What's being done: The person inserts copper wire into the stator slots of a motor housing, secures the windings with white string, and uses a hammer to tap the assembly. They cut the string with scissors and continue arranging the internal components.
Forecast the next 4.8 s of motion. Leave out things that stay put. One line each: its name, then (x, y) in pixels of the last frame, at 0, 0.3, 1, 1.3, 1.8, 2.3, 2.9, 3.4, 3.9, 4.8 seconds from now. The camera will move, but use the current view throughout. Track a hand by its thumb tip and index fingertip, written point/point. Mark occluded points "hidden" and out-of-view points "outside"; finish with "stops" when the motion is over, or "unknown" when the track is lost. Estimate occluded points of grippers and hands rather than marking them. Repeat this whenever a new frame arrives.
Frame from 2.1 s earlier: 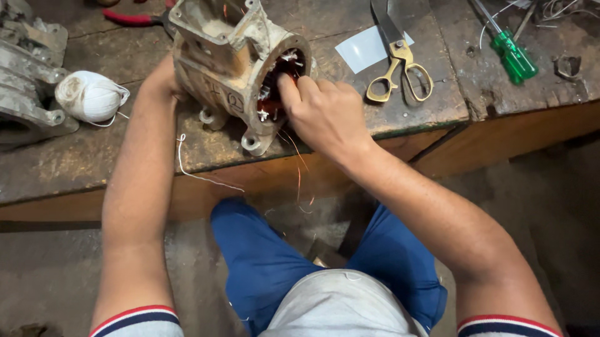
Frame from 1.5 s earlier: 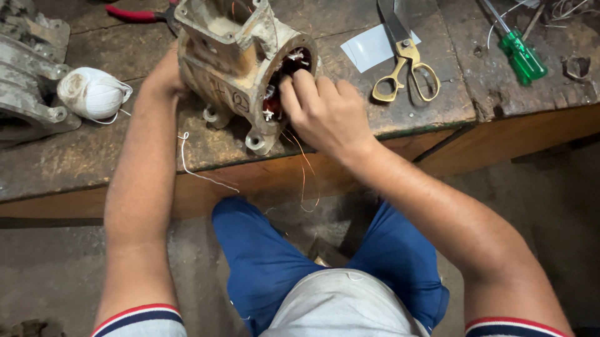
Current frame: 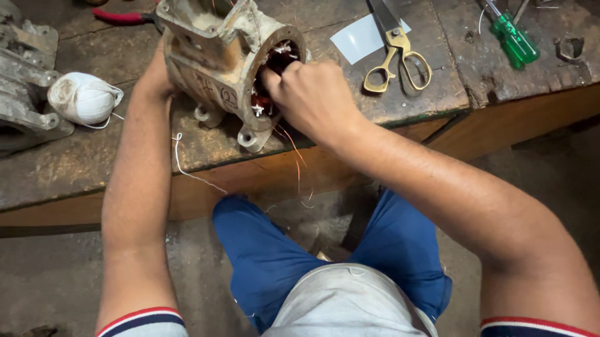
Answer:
left hand: (191, 28)/(205, 21) (188, 20)/(210, 19) (219, 40)/(224, 18) (206, 31)/(225, 29) (221, 51)/(231, 45) (219, 52)/(231, 48) (219, 47)/(233, 48) (215, 43)/(230, 45) (224, 62)/(230, 50) (218, 43)/(227, 29)
right hand: (289, 86)/(285, 78) (304, 95)/(286, 71) (295, 89)/(278, 78) (293, 88)/(275, 73) (293, 91)/(277, 68) (293, 87)/(277, 66) (294, 85)/(282, 64) (295, 89)/(283, 71) (292, 83)/(275, 71) (308, 87)/(283, 66)

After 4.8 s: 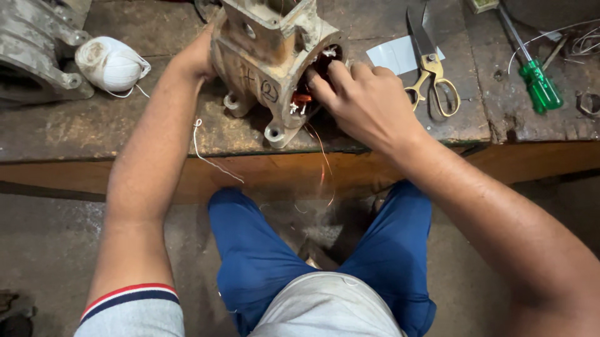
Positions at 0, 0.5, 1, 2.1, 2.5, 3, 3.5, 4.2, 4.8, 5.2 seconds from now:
metal motor housing with copper windings: (275, 51) (274, 53) (276, 61) (274, 60) (278, 55) (282, 61) (299, 63) (278, 74) stops
brass-handled scissors: (430, 64) (430, 64) (430, 64) (430, 64) (430, 64) (430, 64) (430, 64) (438, 72) (442, 197) (417, 215)
white insulation sheet: (401, 55) (401, 55) (401, 55) (401, 55) (401, 55) (401, 55) (401, 55) (401, 55) (446, 131) (478, 154)
left hand: (248, 31)/(258, 19) (239, 18)/(253, 15) (238, 9)/(256, 8) (236, 16)/(248, 9) (243, 24)/(256, 23) (254, 32)/(267, 32) (268, 44)/(275, 12) (430, 141)/(425, 103) (402, 160)/(426, 146) (426, 152)/(427, 138)
right hand: (337, 91)/(317, 67) (343, 98)/(320, 69) (341, 95)/(322, 74) (342, 95)/(321, 73) (343, 92)/(322, 70) (339, 90)/(315, 76) (324, 133)/(324, 94) (423, 144)/(442, 122) (422, 227)/(416, 234) (412, 260)/(394, 244)

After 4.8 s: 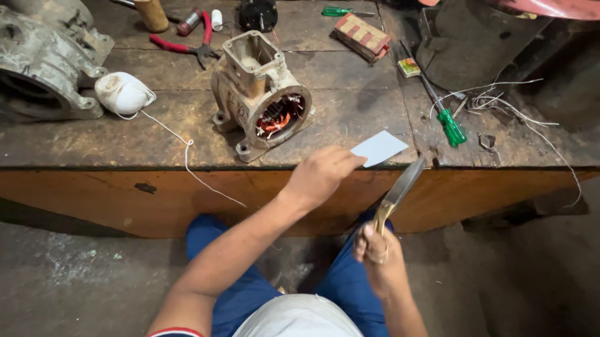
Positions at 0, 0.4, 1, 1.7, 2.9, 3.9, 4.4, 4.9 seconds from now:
metal motor housing with copper windings: (260, 96) (260, 96) (260, 96) (260, 96) (260, 96) (263, 86) (279, 89) (281, 90)
brass-handled scissors: (385, 208) (367, 223) (365, 220) (396, 78) stops
white insulation sheet: (380, 149) (402, 165) (403, 169) (413, 95) stops
narrow white insulation strip: hidden hidden (367, 167) (347, 195) (301, 210) hidden hidden hidden
left hand: (349, 167)/(364, 154) (363, 158)/(365, 150) (371, 150)/(369, 154) (326, 200)/(341, 196) (283, 205)/(289, 201) (245, 60)/(239, 45) (269, 79)/(275, 70) (275, 77)/(278, 73)
right hand: (369, 228)/(365, 237) (360, 253)/(348, 246) (352, 246)/(354, 254) (360, 188)/(351, 176) (310, 208)/(310, 202) (302, 111)/(302, 106) (306, 107)/(305, 100) (303, 111)/(302, 104)

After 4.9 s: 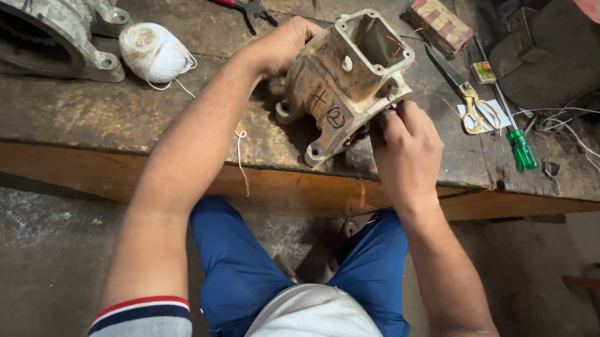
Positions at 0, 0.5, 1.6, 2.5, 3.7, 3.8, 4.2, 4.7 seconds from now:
narrow white insulation strip: hidden hidden (414, 143) (418, 174) hidden hidden hidden hidden
right hand: (376, 124)/(380, 116) (366, 123)/(379, 104) (405, 136)/(420, 133) (401, 157)/(406, 142) (374, 128)/(380, 118) stops

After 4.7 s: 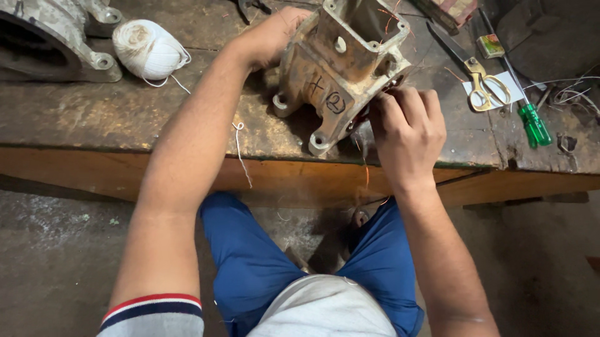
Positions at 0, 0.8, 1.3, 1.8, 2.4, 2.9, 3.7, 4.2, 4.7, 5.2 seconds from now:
metal motor housing with copper windings: (342, 72) (343, 73) (342, 73) (339, 71) (340, 74) (333, 76) (342, 78) (363, 90) (352, 84) (350, 82)
left hand: (320, 51)/(328, 42) (321, 49)/(327, 41) (318, 45)/(324, 39) (313, 39)/(324, 34) (316, 46)/(320, 44) (312, 40)/(321, 42) (262, 43)/(262, 32) (355, 149)/(357, 130) (345, 134)/(338, 122) (339, 140)/(337, 131)
right hand: (378, 105)/(381, 97) (376, 107)/(380, 98) (371, 109)/(380, 91) (371, 103)/(381, 83) (379, 99)/(384, 82) (368, 105)/(381, 97) (404, 100)/(403, 86) (370, 132)/(373, 116) (355, 132)/(376, 123) (358, 131)/(368, 119)

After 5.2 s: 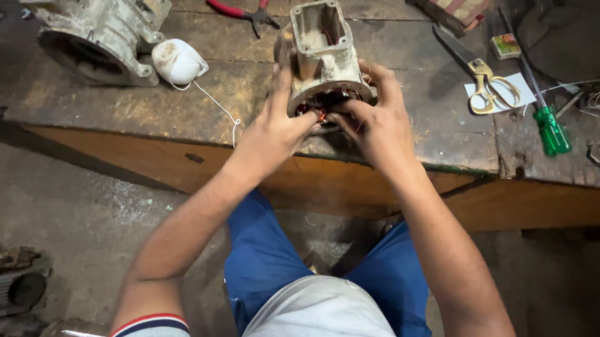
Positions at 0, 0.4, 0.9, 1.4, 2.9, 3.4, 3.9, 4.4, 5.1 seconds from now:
metal motor housing with copper windings: (322, 71) (324, 64) (324, 68) (337, 82) (336, 74) (335, 75) (334, 76) (342, 72) (342, 72)
left hand: (317, 126)/(313, 117) (323, 112)/(314, 107) (288, 95)/(269, 24) (353, 176)/(313, 130) (324, 134)/(312, 121) (317, 123)/(315, 118) (323, 132)/(325, 114) (258, 118)/(254, 109) (253, 45)/(244, 29)
right hand: (334, 117)/(341, 105) (343, 111)/(345, 106) (395, 168)/(411, 145) (368, 142)/(382, 98) (347, 127)/(354, 115) (344, 127)/(348, 119) (343, 134)/(350, 122) (384, 156)/(393, 136) (482, 116)/(484, 108)

